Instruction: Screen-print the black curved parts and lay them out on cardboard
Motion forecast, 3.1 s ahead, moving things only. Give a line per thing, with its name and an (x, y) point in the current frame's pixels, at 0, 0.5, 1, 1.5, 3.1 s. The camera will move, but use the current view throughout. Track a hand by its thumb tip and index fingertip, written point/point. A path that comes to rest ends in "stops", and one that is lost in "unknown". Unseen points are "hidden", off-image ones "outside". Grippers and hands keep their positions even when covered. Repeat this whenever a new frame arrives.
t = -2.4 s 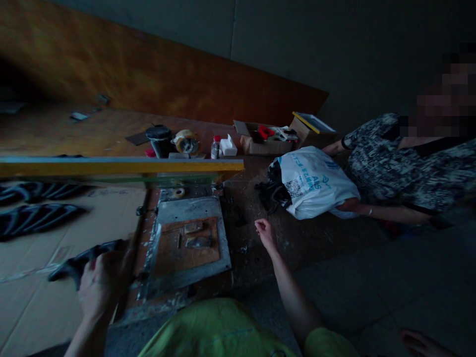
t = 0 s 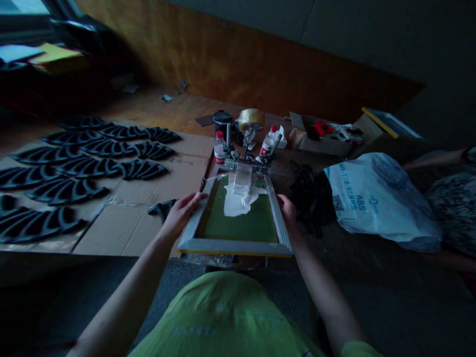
screen-printing frame with green mesh and yellow edge: (238, 210) (236, 213) (235, 212) (242, 197) (267, 154)
small squeegee: (241, 180) (239, 198) (238, 205) (241, 169) hidden
left hand: (201, 196)/(206, 195) (209, 213)/(205, 204) (209, 212)/(206, 204) (191, 179)/(205, 183) (177, 179)/(180, 189)
right hand: (272, 199)/(269, 195) (240, 210)/(239, 211) (239, 223)/(238, 223) (280, 171)/(277, 171) (247, 215)/(239, 209)

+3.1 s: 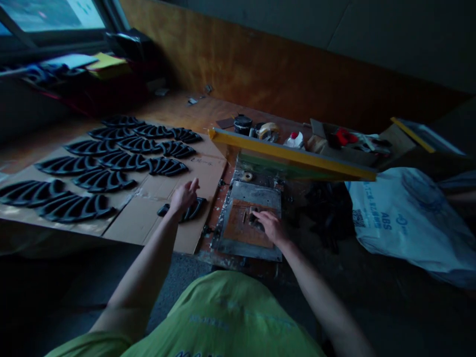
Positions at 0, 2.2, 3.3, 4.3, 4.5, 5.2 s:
black curved plastic part: (180, 207) (180, 207) (180, 207) (163, 188) (158, 183) (151, 182)
black curved plastic part: (255, 217) (256, 217) hidden (146, 183) (141, 177) (130, 178)
black curved plastic part: hidden hidden (278, 211) (248, 217) stops
left hand: (199, 179)/(201, 189) (218, 155)/(230, 160) unknown
right hand: (261, 220)/(254, 214) (263, 217)/(268, 217) (276, 215)/(278, 209) (253, 218)/(249, 213) stops

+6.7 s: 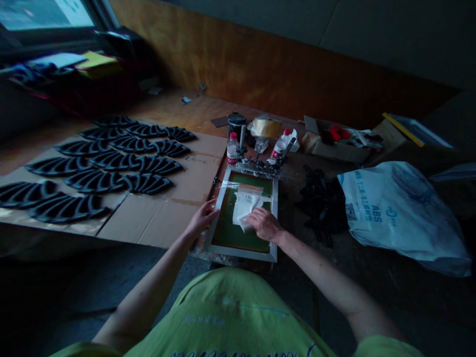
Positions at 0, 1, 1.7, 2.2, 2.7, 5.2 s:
screen-printing frame with green mesh and yellow edge: (244, 214) (263, 168) (265, 150) (265, 150) (247, 213) (271, 151)
small squeegee: (248, 206) (252, 180) stops
black curved plastic part: hidden (250, 214) (217, 214) (185, 214) stops
black curved plastic part: hidden hidden (319, 216) (253, 216) hidden hidden
left hand: (220, 210)/(217, 201) (205, 153)/(219, 160) unknown
right hand: (254, 220)/(249, 222) (270, 200)/(273, 203) (307, 222)/(309, 217) (260, 215)/(254, 210) unknown

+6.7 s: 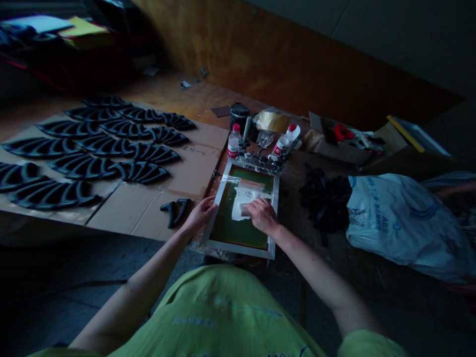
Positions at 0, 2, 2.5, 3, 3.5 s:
screen-printing frame with green mesh and yellow edge: (243, 210) (279, 144) (279, 144) (246, 209) (243, 209)
small squeegee: (248, 197) hidden hidden (255, 178) (248, 197)
black curved plastic part: hidden (321, 232) (244, 207) hidden hidden
right hand: (251, 211)/(248, 213) (319, 234)/(323, 230) (251, 213)/(244, 208) (283, 190)/(284, 182) (252, 213)/(248, 214)

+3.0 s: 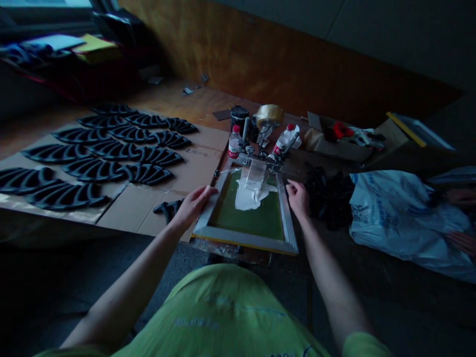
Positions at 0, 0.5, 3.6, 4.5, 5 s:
small squeegee: (255, 176) (248, 195) (256, 172) (249, 201) (253, 179)
left hand: (211, 187)/(218, 189) (219, 205)/(217, 199) unknown
right hand: (283, 187)/(284, 179) (252, 209)/(249, 211) unknown

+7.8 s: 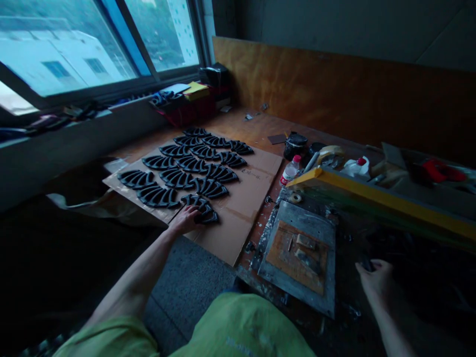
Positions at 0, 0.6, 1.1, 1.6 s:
screen-printing frame with green mesh and yellow edge: (387, 203) (387, 203) (387, 203) (340, 264)
black curved plastic part: (210, 217) (209, 213) (215, 216) (229, 223)
black curved plastic part: (206, 211) (205, 208) (214, 217) (214, 217)
black curved plastic part: (202, 206) (200, 203) (207, 214) (207, 214)
black curved plastic part: (196, 202) (194, 200) (201, 212) (201, 212)
black curved plastic part: (188, 200) (186, 199) (195, 211) (195, 211)
black curved plastic part: (367, 265) (300, 250) (298, 246) hidden
left hand: (201, 225)/(201, 215) (201, 222)/(199, 212) (243, 200)/(236, 190) (283, 213)/(282, 216)
right hand: (357, 262)/(371, 261) (307, 253)/(301, 246) (296, 251)/(294, 237) (362, 247)/(352, 243)

